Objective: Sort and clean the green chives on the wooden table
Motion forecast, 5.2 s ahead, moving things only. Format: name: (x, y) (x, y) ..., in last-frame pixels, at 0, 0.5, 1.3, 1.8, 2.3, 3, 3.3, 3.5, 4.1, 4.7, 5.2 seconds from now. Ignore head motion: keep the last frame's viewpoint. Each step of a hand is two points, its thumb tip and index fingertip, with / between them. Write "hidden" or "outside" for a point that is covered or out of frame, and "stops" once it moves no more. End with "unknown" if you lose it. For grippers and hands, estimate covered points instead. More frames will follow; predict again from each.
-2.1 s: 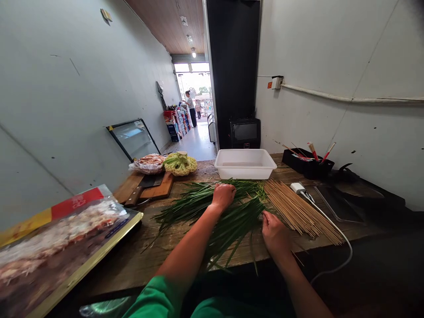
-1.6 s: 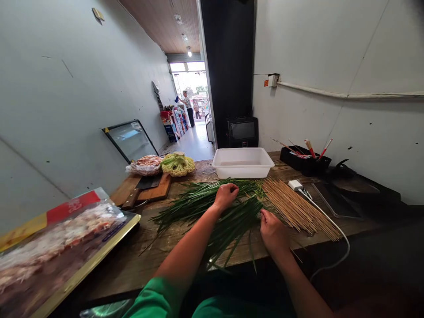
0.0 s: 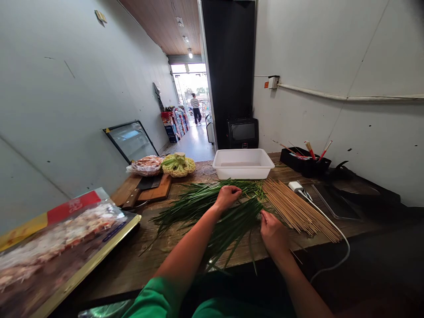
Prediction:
left hand: (240, 192)/(243, 193) (243, 195)/(246, 194) (231, 206)/(238, 207) (235, 207)/(237, 206) (231, 199)/(231, 201) (221, 199)/(229, 193) (235, 192)/(234, 196) (232, 186)/(233, 192) (241, 195)/(246, 193) (241, 190)/(243, 189) (240, 192)/(243, 190)

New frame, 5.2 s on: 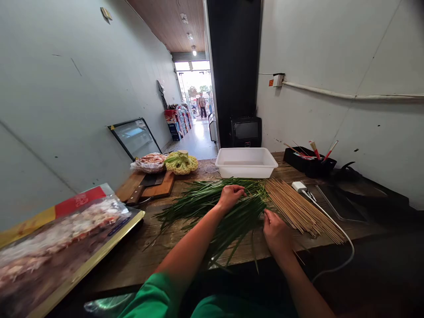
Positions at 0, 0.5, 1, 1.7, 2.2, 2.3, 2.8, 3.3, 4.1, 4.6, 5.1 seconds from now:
left hand: (243, 191)/(246, 189) (244, 192)/(248, 191) (244, 192)/(247, 193) (237, 193)/(238, 192) (245, 193)/(247, 195) (245, 192)/(247, 195) (241, 189)/(243, 188) (244, 192)/(246, 190) (247, 196)/(250, 194) (238, 197)/(238, 196) (239, 193)/(239, 194)

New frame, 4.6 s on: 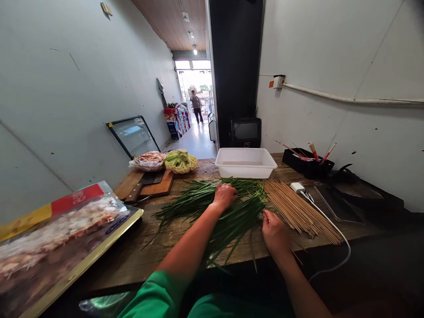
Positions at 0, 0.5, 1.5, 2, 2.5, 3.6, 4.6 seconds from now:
left hand: (237, 197)/(237, 196) (238, 193)/(238, 194) (239, 187)/(243, 187) (243, 191)/(245, 192) (243, 190)/(245, 189) (234, 194)/(234, 194) (243, 192)/(247, 192)

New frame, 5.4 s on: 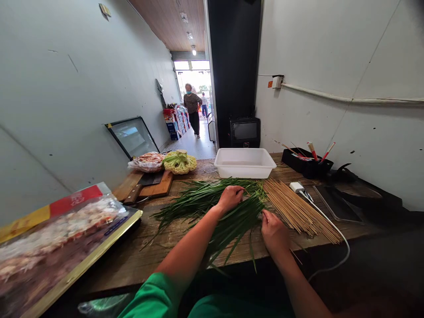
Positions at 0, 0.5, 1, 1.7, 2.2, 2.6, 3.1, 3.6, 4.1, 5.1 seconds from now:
left hand: (242, 191)/(247, 194) (246, 200)/(252, 200) (231, 193)/(231, 192) (235, 191)/(235, 191) (235, 194)/(233, 192) (233, 195)/(233, 194) (236, 189)/(238, 190) (240, 190)/(242, 193) stops

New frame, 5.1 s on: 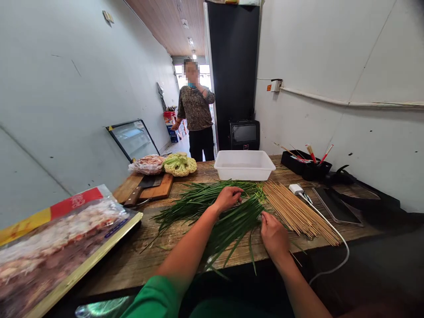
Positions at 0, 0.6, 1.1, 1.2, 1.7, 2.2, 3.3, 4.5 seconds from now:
left hand: (240, 194)/(244, 193) (234, 193)/(236, 194) (235, 197)/(234, 198) (234, 196)/(235, 198) (239, 193)/(242, 191) (241, 194)/(244, 201) (235, 197)/(245, 196) (233, 197)/(235, 195)

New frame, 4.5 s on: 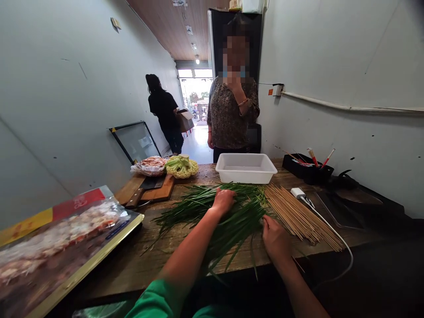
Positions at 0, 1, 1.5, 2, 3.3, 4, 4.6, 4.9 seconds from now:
skewered bunch of green chives: (237, 225) (237, 225) (237, 225) (237, 225) (237, 223) (241, 213) (276, 138) (259, 155)
left hand: (235, 200)/(236, 198) (242, 195)/(245, 198) (242, 195)/(244, 199) (242, 195)/(245, 197) (241, 204)/(240, 209) (240, 203)/(243, 199) (214, 205)/(221, 204) (209, 260)/(220, 242)
right hand: (266, 221)/(262, 216) (267, 220)/(262, 216) (266, 220)/(262, 216) (266, 221)/(262, 216) (267, 221)/(263, 216) (276, 214)/(274, 208) (304, 147)/(299, 141) (300, 153)/(293, 150)

